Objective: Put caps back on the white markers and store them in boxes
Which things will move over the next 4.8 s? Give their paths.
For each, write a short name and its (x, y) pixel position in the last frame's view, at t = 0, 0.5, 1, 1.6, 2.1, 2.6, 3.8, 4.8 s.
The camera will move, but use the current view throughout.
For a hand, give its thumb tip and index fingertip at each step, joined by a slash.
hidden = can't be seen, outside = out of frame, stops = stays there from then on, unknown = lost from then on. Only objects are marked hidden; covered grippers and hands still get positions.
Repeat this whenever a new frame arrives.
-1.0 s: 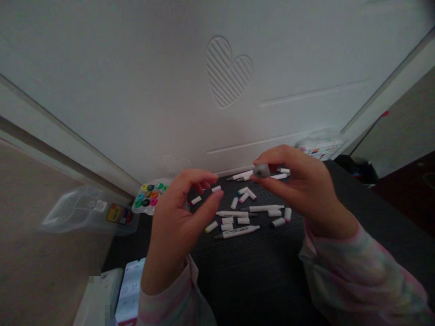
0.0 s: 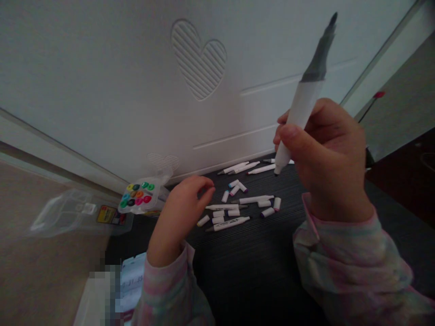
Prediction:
white dual-tip marker: (304, 100) (391, 67) (417, 59) (368, 90) (309, 121) (277, 139) (277, 179) (195, 162)
white marker cap with blue end: (218, 220) (218, 220) (218, 219) (226, 198) (239, 185) (234, 188) hidden hidden
left hand: (214, 190)/(215, 188) (214, 216)/(215, 219) (212, 219)/(214, 222) (225, 206)/(224, 202) (238, 195)/(240, 191) (229, 198)/(232, 192) (225, 224)/(241, 184) (202, 174)/(207, 171)
right hand: (280, 130)/(283, 130) (355, 90)/(344, 105) (381, 76)/(364, 96) (337, 95)/(341, 105) (292, 116)/(294, 126) (259, 142)/(265, 141) (262, 168)/(277, 204) (215, 178)/(210, 174)

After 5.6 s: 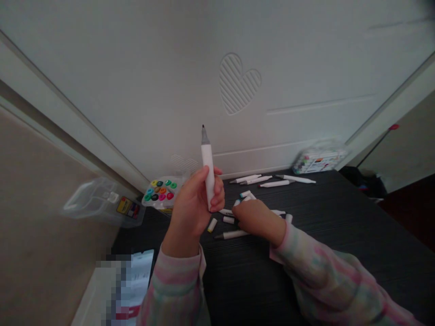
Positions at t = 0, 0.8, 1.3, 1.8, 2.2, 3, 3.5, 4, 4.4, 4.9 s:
white dual-tip marker: (208, 168) (214, 172) (217, 173) (234, 183) (241, 187) (237, 186) (239, 184) (250, 190) (251, 194) (252, 205)
white marker cap with blue end: hidden hidden (244, 200) (294, 153) (295, 154) (284, 160) (271, 170) (282, 178) (291, 179) (289, 193)
left hand: (209, 167)/(220, 173) (214, 169)/(227, 176) (217, 169)/(231, 176) (237, 190)/(239, 177) (240, 197)/(243, 183) (236, 195)/(241, 181) (236, 193)/(241, 180) (242, 199)/(248, 185) (245, 206)/(244, 180) (248, 214)/(246, 204)
right hand: (240, 216)/(238, 218) (236, 221)/(240, 216) (241, 206)/(239, 203) (299, 147)/(299, 145) (302, 147)/(299, 143) (290, 157)/(291, 151) (278, 170)/(280, 161) (290, 159)/(282, 161) (269, 190)/(269, 184) (266, 199)/(271, 203)

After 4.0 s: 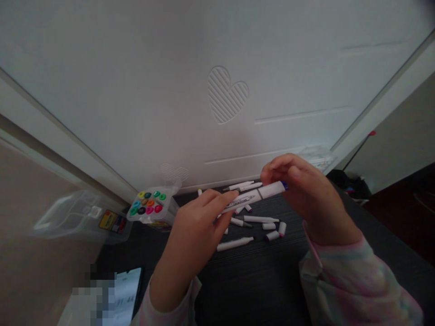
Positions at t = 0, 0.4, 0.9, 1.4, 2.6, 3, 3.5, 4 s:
white dual-tip marker: (241, 201) (243, 206) (243, 217) (243, 216) (241, 219) (251, 212) (242, 182) (270, 173)
white marker cap with blue end: hidden hidden hidden hidden hidden hidden (216, 169) (243, 142)
white marker cap with blue end: (273, 189) (281, 190) (280, 205) (271, 210) (273, 213) (277, 206) (285, 204) (293, 201)
left hand: (234, 211)/(240, 196) (237, 219)/(235, 191) (240, 228)/(238, 216) (232, 208)/(234, 205) (217, 201)/(226, 218) (232, 203)/(236, 215) (144, 185)/(132, 173) (172, 205)/(145, 178)
right hand: (279, 170)/(271, 172) (260, 202)/(259, 196) (257, 211)/(262, 215) (252, 192)/(252, 206) (267, 188)/(244, 204) (255, 186)/(249, 194) (255, 189)/(246, 186) (269, 170)/(264, 171)

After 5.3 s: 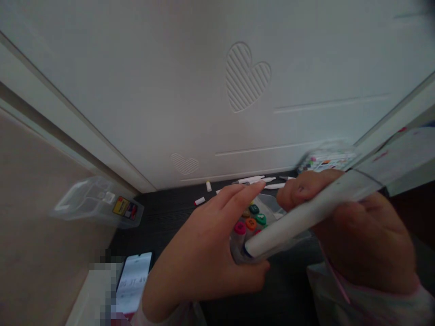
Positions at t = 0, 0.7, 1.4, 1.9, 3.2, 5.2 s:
white marker cap with blue end: hidden (247, 226) (224, 221) (196, 199) (209, 193) (277, 236)
small clear plastic box of colored markers: (255, 228) (251, 227) (232, 208) (203, 197) (211, 188) (240, 224)
left hand: (259, 261)/(266, 184) (256, 256)/(251, 171) (237, 229)/(224, 157) (214, 199)/(175, 146) (224, 191)/(187, 149) unknown

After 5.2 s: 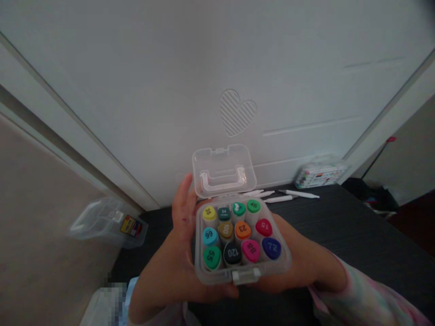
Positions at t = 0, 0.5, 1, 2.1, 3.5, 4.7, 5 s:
white marker cap with blue end: (271, 247) (271, 248) (247, 229) (255, 204) (254, 202) (250, 206) (249, 206)
small clear plastic box of colored markers: (239, 238) (240, 239) (225, 233) (240, 221) (239, 221) (237, 218) (235, 218)

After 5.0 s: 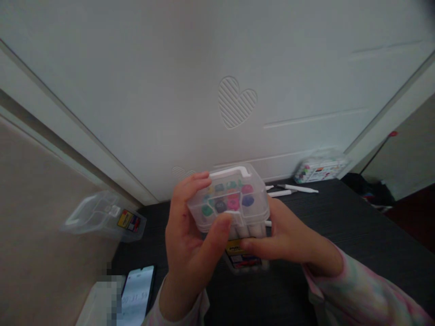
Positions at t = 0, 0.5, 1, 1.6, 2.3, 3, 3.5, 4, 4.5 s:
white marker cap with blue end: (247, 200) (246, 200) (250, 199) (249, 199) (248, 201) (250, 220) (253, 215) (255, 210) (253, 213)
left hand: (223, 215)/(212, 184) (222, 213)/(213, 189) (226, 215)/(217, 191) (232, 215)/(212, 179) (222, 215)/(214, 188) (218, 220)/(205, 181) (197, 221)/(216, 182) (211, 230)/(216, 188) (216, 230)/(221, 188)
right hand: (240, 250)/(230, 207) (239, 250)/(229, 206) (239, 243)/(229, 203) (237, 241)/(232, 200) (240, 243)/(231, 203) (240, 250)/(236, 204) (244, 249)/(232, 202) (246, 252)/(230, 201) (242, 253)/(230, 202)

